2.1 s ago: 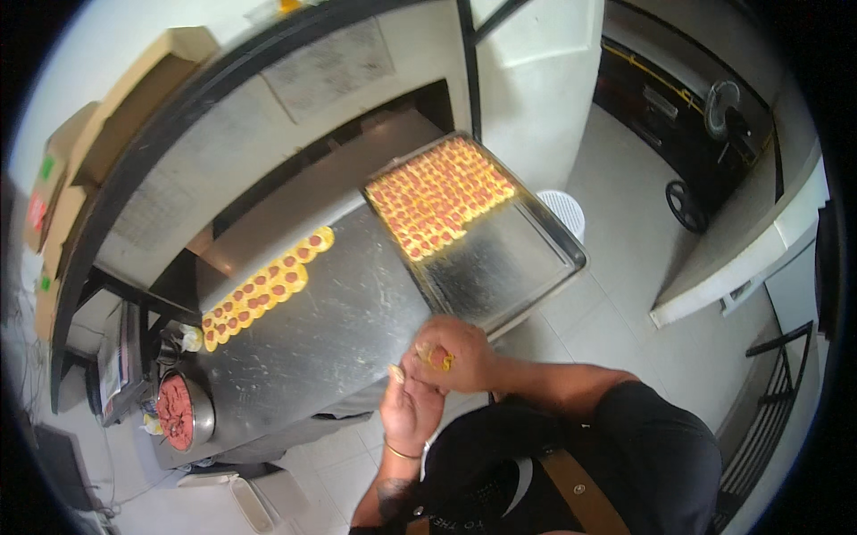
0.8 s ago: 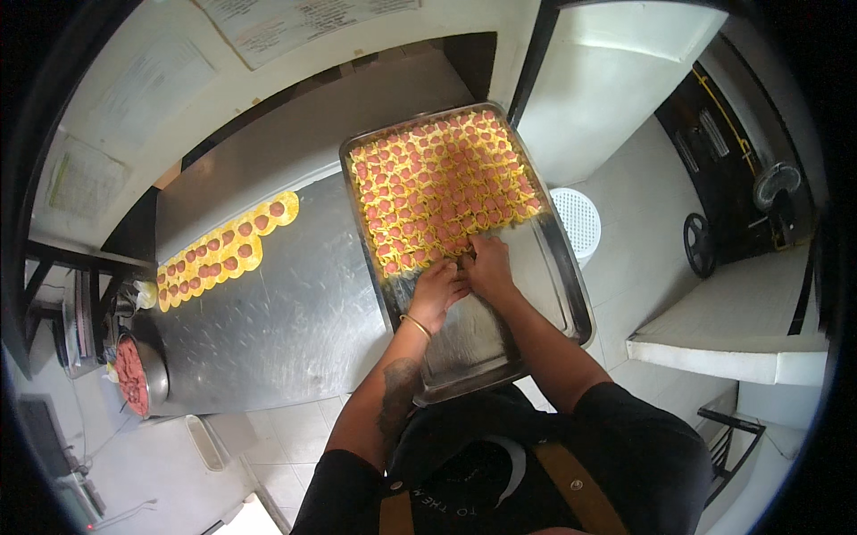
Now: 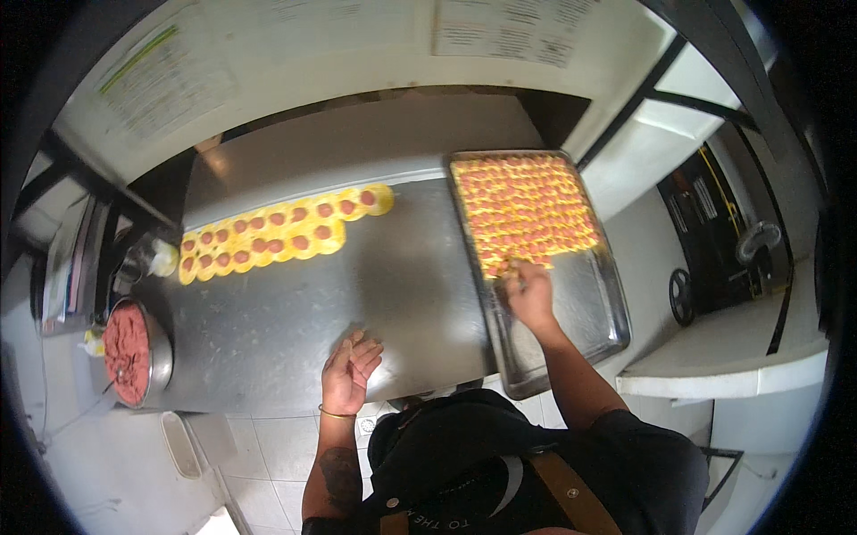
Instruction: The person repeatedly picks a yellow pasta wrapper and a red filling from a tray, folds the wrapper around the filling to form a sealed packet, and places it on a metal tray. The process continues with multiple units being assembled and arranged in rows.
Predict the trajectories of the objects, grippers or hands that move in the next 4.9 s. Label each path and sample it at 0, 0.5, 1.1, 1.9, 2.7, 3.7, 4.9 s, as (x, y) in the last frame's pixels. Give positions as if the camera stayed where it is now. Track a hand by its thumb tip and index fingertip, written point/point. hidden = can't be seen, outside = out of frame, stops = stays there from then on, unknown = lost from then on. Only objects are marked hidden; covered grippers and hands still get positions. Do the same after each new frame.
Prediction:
yellow wrapper with red filling: (371, 199) (371, 199) (385, 236) (391, 327) (510, 359) (555, 383) (510, 370)
left hand: (348, 341)/(363, 333) (342, 345)/(353, 335) (384, 319)/(397, 306) (374, 327)/(375, 307) (480, 364)/(477, 348) (511, 392)/(506, 379) (485, 360)/(498, 346)
right hand: (504, 276)/(509, 261) (396, 219)/(395, 213) (394, 257)/(395, 251) (408, 332)/(401, 319) (511, 359)/(501, 343) (541, 380)/(547, 375) (477, 369)/(500, 336)

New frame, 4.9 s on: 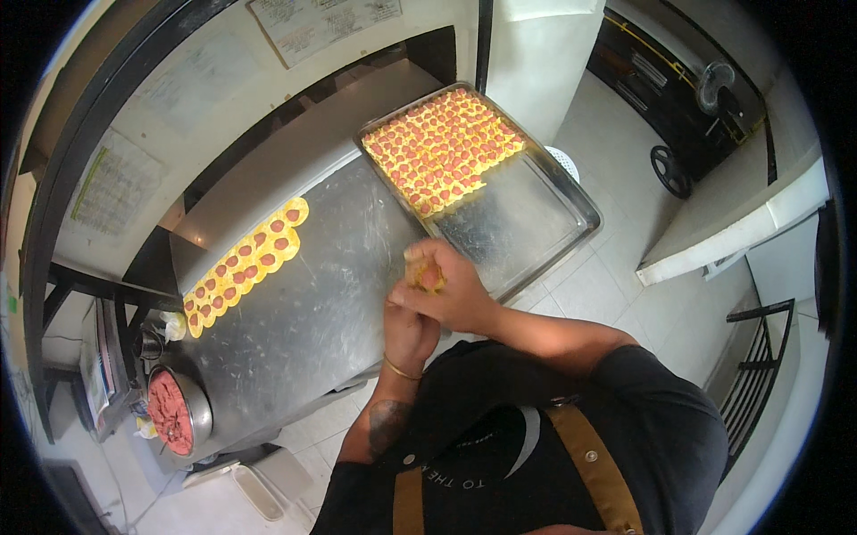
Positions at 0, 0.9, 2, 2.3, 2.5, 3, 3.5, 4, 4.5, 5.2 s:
yellow wrapper with red filling: (426, 276) (516, 198) (475, 172) hidden hidden hidden hidden hidden hidden hidden
yellow wrapper with red filling: (295, 213) (295, 213) (295, 213) (295, 213) (310, 227) (339, 293) (353, 263) (421, 254) (424, 299) (350, 416)
left hand: (420, 281)/(430, 265) (470, 201)/(493, 205) (396, 263)/(408, 253) (330, 328)/(341, 318) (325, 329)/(338, 322) (338, 297)/(346, 284) (342, 269)/(345, 254) (399, 274)/(397, 265) (411, 324)/(408, 317) (351, 408)/(347, 400)
right hand: (407, 289)/(417, 253) (513, 221)/(508, 201) (427, 196)/(422, 184) (324, 209)/(319, 204) (337, 242)/(336, 235) (358, 316)/(359, 306) (373, 262)/(363, 252) (433, 257)/(416, 241) (429, 289)/(417, 286) (381, 416)/(367, 368)

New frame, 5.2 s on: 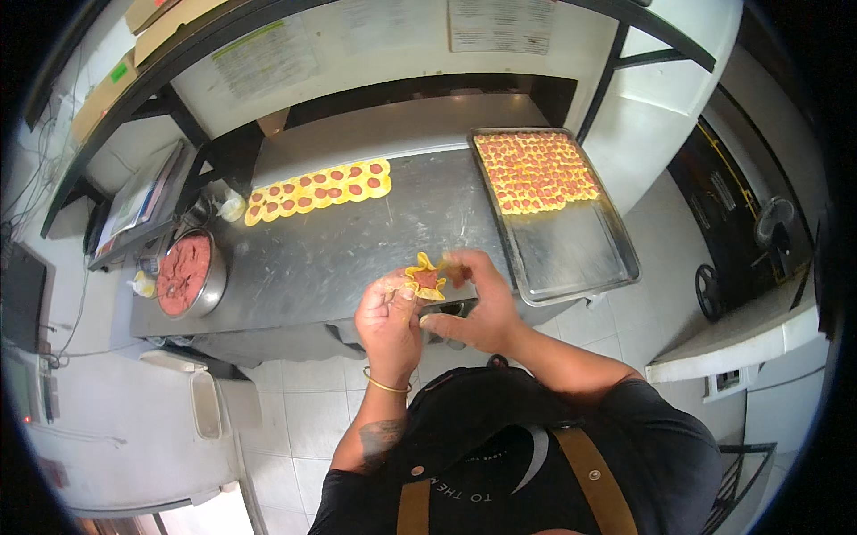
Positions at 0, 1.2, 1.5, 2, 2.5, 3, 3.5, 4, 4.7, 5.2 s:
yellow wrapper with red filling: (424, 278) (579, 216) (601, 213) (592, 207) (575, 199) hidden hidden hidden hidden hidden
yellow wrapper with red filling: (376, 185) (376, 185) (376, 185) (376, 185) (376, 185) (376, 185) (376, 186) (381, 231) (440, 194) (459, 194)
left hand: (411, 291)/(412, 283) (549, 238)/(553, 232) (550, 214)/(569, 224) (557, 197)/(564, 211) (551, 229)/(555, 236) (533, 226)/(539, 228) (383, 259)/(394, 258) (378, 239)/(387, 232) (428, 207)/(428, 200) (442, 200)/(447, 197)
right hand: (430, 314)/(443, 263) (548, 236)/(553, 218) (571, 231)/(577, 224) (578, 233)/(578, 218) (558, 218)/(563, 214) (562, 215)/(567, 208) (389, 200)/(388, 199) (409, 243)/(402, 234) (453, 199)/(447, 193) (463, 196)/(460, 196)

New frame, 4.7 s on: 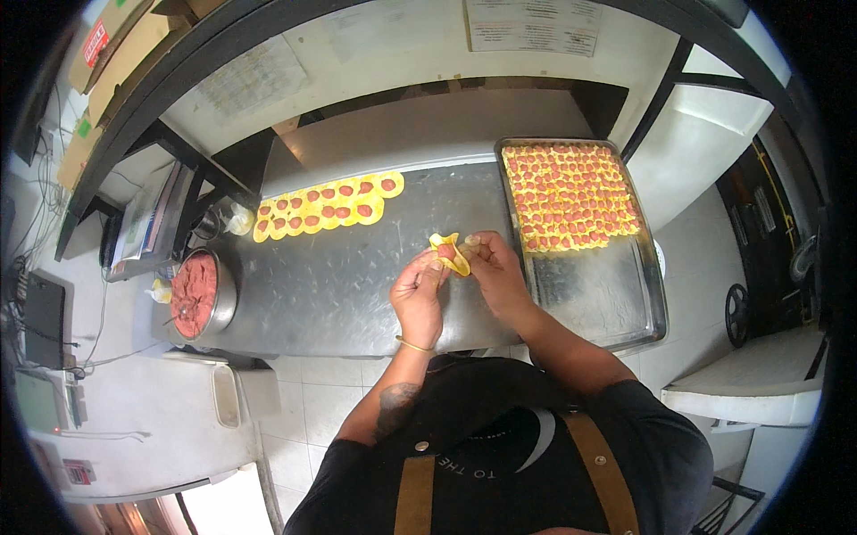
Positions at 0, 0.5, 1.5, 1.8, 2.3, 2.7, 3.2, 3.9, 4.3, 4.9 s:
yellow wrapper with red filling: (449, 253) (466, 269) (410, 246) (450, 237) (541, 254) (612, 282) (631, 258) hidden hidden hidden
left hand: (435, 262)/(437, 252) (447, 269)/(454, 263) (408, 255)/(409, 252) (443, 245)/(452, 235) (517, 270)/(526, 265) (571, 257)/(590, 265) (597, 254)/(600, 259) (598, 264)/(599, 263) (425, 279)/(439, 275) (365, 295)/(379, 291)
right hand: (466, 252)/(461, 241) (476, 258)/(472, 256) (425, 281)/(444, 241) (421, 246)/(449, 204) (508, 264)/(529, 235) (579, 287)/(590, 266) (618, 270)/(621, 264) (608, 251)/(609, 247) (473, 256)/(466, 240) (409, 234)/(406, 228)

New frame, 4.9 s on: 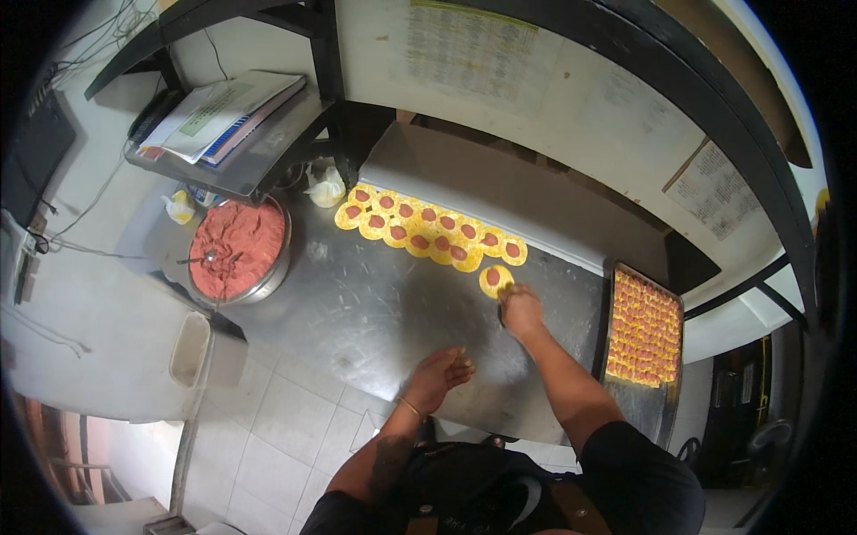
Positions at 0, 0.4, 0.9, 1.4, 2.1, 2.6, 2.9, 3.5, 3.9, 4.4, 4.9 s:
yellow wrapper with red filling: (495, 280) (492, 311) (526, 346) (636, 375) (692, 408) (623, 431) (578, 418) (575, 357) (606, 356) (649, 382) (670, 416)
left hand: (454, 352)/(464, 352) (477, 351)/(484, 344) (514, 351)/(516, 334) (612, 363)/(616, 347) (662, 396)/(665, 389) (592, 418)/(600, 407) (546, 406)/(552, 404) (539, 354)/(544, 347) (565, 354)/(569, 346) (608, 371)/(616, 364) (641, 409)/(645, 405)
right hand: (506, 305)/(504, 297) (496, 327)/(496, 316) (538, 357)/(534, 347) (617, 368)/(614, 351) (669, 401)/(673, 390) (599, 417)/(603, 404) (564, 400)/(563, 391) (558, 364)/(564, 356) (576, 373)/(598, 354) (613, 368)/(633, 348) (648, 411)/(656, 403)

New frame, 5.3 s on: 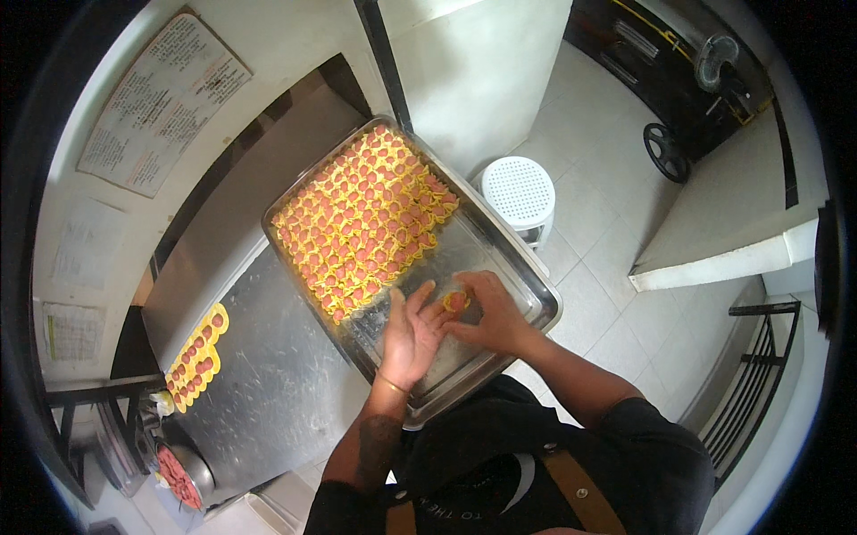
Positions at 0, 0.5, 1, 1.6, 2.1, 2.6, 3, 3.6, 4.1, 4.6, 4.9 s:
yellow wrapper with red filling: (455, 301) (446, 232) hidden hidden hidden hidden hidden hidden hidden hidden hidden
yellow wrapper with red filling: (217, 320) (217, 320) (217, 320) (217, 320) (237, 352) (249, 428) (263, 460) outside outside outside outside
left hand: (395, 290)/(436, 283) (434, 262)/(444, 259) (439, 269)/(447, 264) (277, 419)/(284, 405) (278, 398)/(282, 386) (257, 415)/(259, 401) (265, 443)/(265, 436) (332, 525)/(323, 521) outside outside outside
right hand: (452, 313)/(460, 289) (449, 239)/(451, 230) (450, 239)/(453, 225) (260, 307)/(247, 303) (265, 344)/(261, 334) (283, 420)/(279, 411) (277, 428)/(272, 420) (343, 511)/(329, 500) outside outside outside

